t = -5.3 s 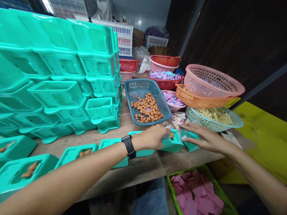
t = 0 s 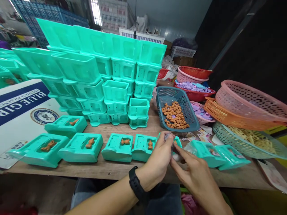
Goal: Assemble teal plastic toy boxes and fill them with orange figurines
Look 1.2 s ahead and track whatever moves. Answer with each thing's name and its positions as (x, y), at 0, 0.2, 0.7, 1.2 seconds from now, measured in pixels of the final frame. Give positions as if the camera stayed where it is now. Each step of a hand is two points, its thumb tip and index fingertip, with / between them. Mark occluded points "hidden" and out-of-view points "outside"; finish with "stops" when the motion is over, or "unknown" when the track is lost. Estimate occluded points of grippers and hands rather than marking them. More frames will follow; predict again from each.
small clear printed plastic piece: (175, 155) (179, 153) (184, 143) (184, 143)
left hand: (169, 135)/(173, 138) (173, 136)/(174, 138) (171, 149)/(174, 153) (167, 154)/(173, 155)
right hand: (173, 154)/(169, 143) (180, 149)/(175, 148) (185, 137)/(187, 144) (184, 137)/(185, 142)

